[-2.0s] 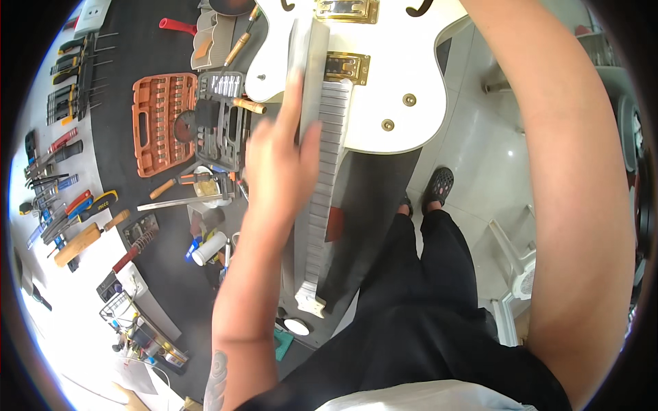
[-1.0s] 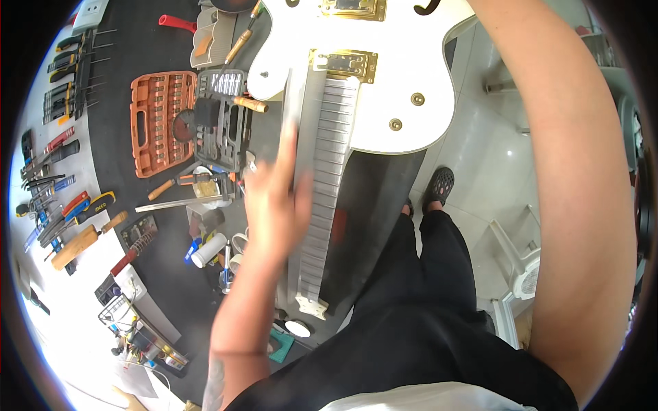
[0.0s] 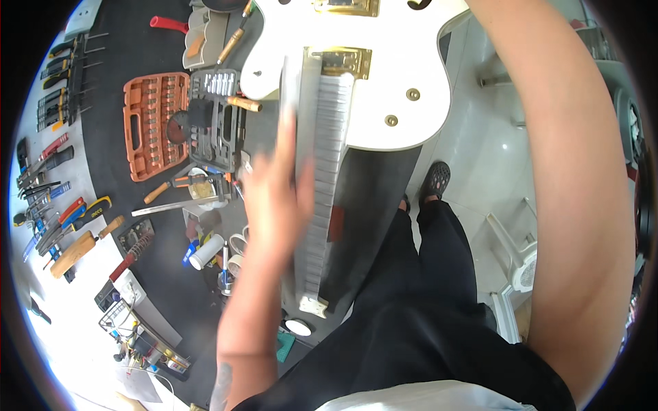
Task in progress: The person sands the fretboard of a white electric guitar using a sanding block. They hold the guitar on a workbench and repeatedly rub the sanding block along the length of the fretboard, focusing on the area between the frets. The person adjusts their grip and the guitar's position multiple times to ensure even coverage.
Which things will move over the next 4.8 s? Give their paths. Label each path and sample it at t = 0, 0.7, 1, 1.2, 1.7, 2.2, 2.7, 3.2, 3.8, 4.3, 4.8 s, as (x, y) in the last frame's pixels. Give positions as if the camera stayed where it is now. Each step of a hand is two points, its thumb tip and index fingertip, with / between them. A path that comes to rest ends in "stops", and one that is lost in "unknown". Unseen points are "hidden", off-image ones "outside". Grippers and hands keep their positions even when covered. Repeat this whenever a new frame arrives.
long metal sanding beam: (299, 164) (301, 145) (303, 121) (302, 206) (305, 162) (305, 122) (305, 190) (310, 192) (318, 150) (316, 207) (322, 149)
white electric guitar: (336, 78) (329, 82) (325, 83) (323, 85) (327, 84) (326, 83) (325, 83) (320, 84) (319, 84) (318, 83) (324, 84)
left hand: (304, 158)/(284, 103) (306, 143)/(286, 83) (311, 124)/(291, 67) (307, 200)/(291, 152) (310, 169)/(294, 112) (312, 137)/(292, 75) (311, 175)/(293, 121) (314, 190)/(298, 139) (325, 150)/(304, 92) (320, 205)/(303, 156) (326, 166)/(314, 110)

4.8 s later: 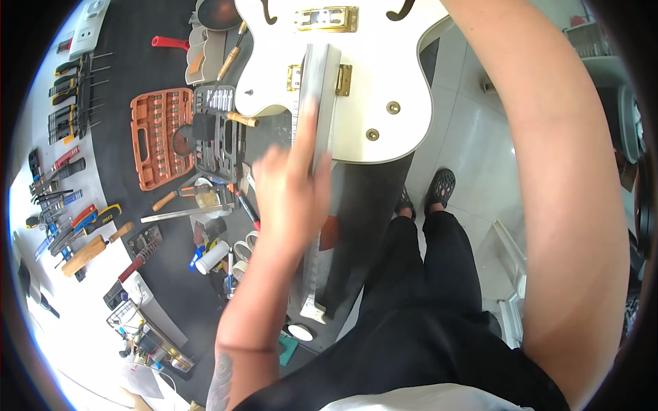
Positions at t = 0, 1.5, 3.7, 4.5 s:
long metal sanding beam: (314, 159) (303, 135) (312, 216) (275, 308)
white electric guitar: (324, 95) (328, 93) (319, 94) (297, 122)
left hand: (319, 176)/(305, 123) (311, 144)/(291, 91) (320, 205)/(306, 159) (284, 298)/(255, 276)
right hand: outside outside outside (526, 40)/(524, 27)

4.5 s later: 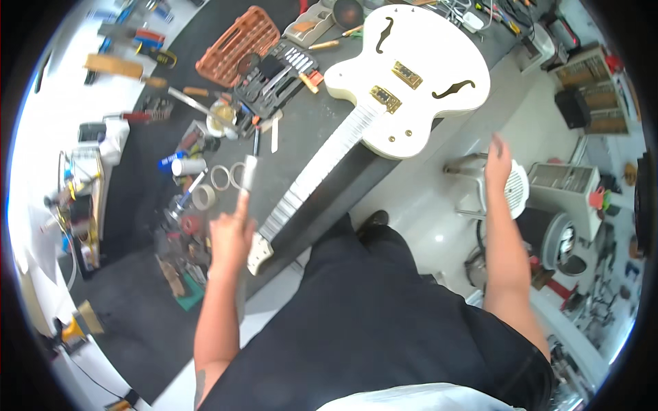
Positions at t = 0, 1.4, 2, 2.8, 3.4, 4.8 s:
long metal sanding beam: (245, 226) (316, 148) (333, 137) (315, 165) (314, 158) (328, 142)
white electric guitar: (374, 107) (374, 107) (386, 116) (382, 117) stops
left hand: (254, 222)/(250, 188) (323, 149)/(337, 114) (334, 140)/(346, 102) (320, 162)/(332, 130) (320, 158)/(330, 123) (339, 137)/(351, 101)
right hand: (495, 143)/(499, 136) (377, 196)/(374, 193) (340, 149)/(324, 145) (360, 140)/(333, 136) (338, 152)/(319, 150) (329, 157)/(317, 159)

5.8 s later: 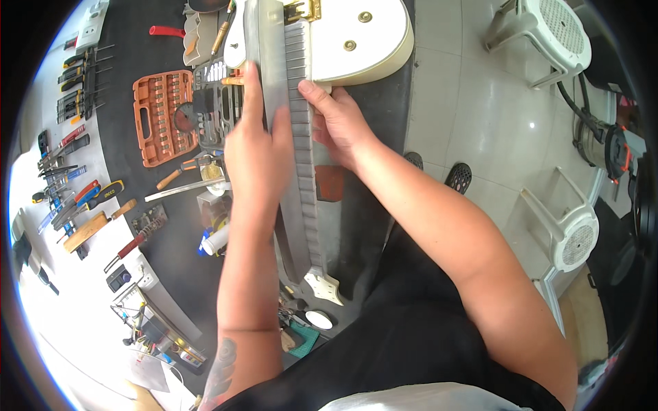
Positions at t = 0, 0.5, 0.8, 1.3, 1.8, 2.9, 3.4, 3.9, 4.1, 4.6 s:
long metal sanding beam: (272, 121) (272, 140) (271, 139) (288, 205) (279, 147) (266, 115) (263, 106) (272, 155) (259, 110) (260, 110)
white electric guitar: (298, 33) (294, 34) (297, 49) (305, 162) (301, 96) (296, 44) stops
left hand: (281, 104)/(247, 60) (282, 128)/(245, 84) (282, 124)/(247, 78) (279, 125)/(248, 82) (283, 121)/(247, 81) (277, 101)/(245, 58) (275, 93)/(244, 50) (279, 133)/(245, 90) (271, 97)/(238, 57) (270, 103)/(238, 59)
right hand: (303, 84)/(302, 88) (321, 84)/(276, 88) (307, 141)/(275, 133) (349, 254)/(335, 231) (313, 219)/(297, 220) stops

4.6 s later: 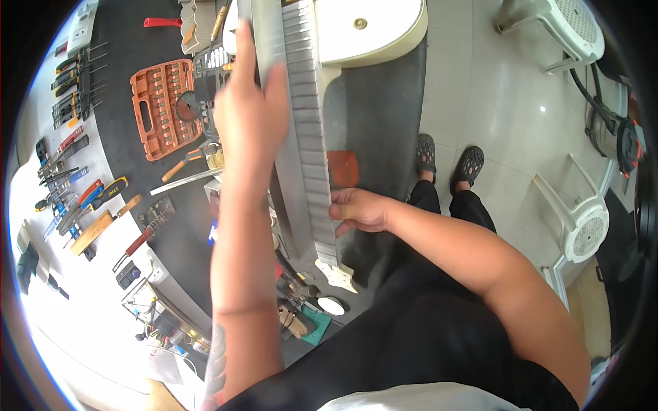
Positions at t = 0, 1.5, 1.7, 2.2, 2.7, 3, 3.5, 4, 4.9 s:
long metal sanding beam: (267, 95) (274, 78) (297, 168) (283, 92) (296, 99) (296, 83) (300, 138) (299, 162) (266, 98)
white electric guitar: (299, 23) (302, 18) (292, 24) (306, 19) (316, 17) (315, 18) (311, 14) (295, 19) (297, 20)
left hand: (278, 87)/(241, 42) (288, 61)/(250, 21) (300, 136)/(263, 89) (298, 78)/(261, 31) (303, 94)/(265, 41) (308, 72)/(272, 21) (310, 114)/(270, 64) (306, 134)/(267, 86) (278, 81)/(240, 34)

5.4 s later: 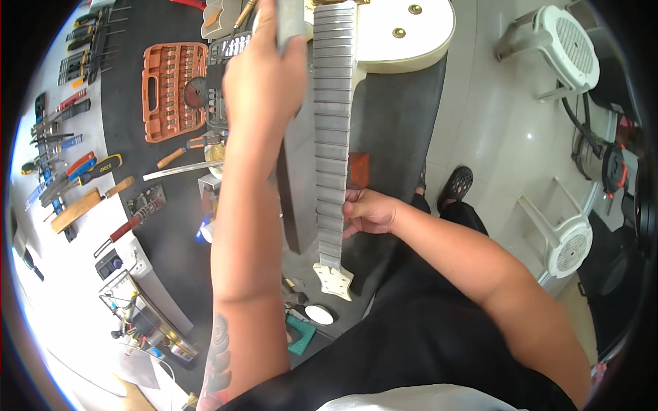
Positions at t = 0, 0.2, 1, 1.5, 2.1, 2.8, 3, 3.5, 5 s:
long metal sanding beam: (286, 77) (234, 146) (301, 171) (303, 169) (303, 171) (306, 170) (279, 166) (332, 98) (327, 131)
white electric guitar: (335, 23) (336, 22) (275, 47) (258, 42) (256, 39) (256, 9) outside stops
left hand: (292, 51)/(259, 8) (251, 136)/(208, 94) (311, 175)/(288, 144) (312, 178)/(290, 146) (313, 179)/(291, 147) (315, 179)/(292, 145) (296, 171)/(273, 130) (339, 100)/(320, 34) (359, 145)/(358, 179)
right hand: (345, 203)/(320, 200) (355, 199)/(324, 198) (356, 207)/(327, 208) (362, 211)/(326, 213) (362, 212)/(327, 217) (374, 210)/(355, 214) (477, 184)/(465, 184) (573, 132)/(563, 126) (339, 112)/(306, 168)

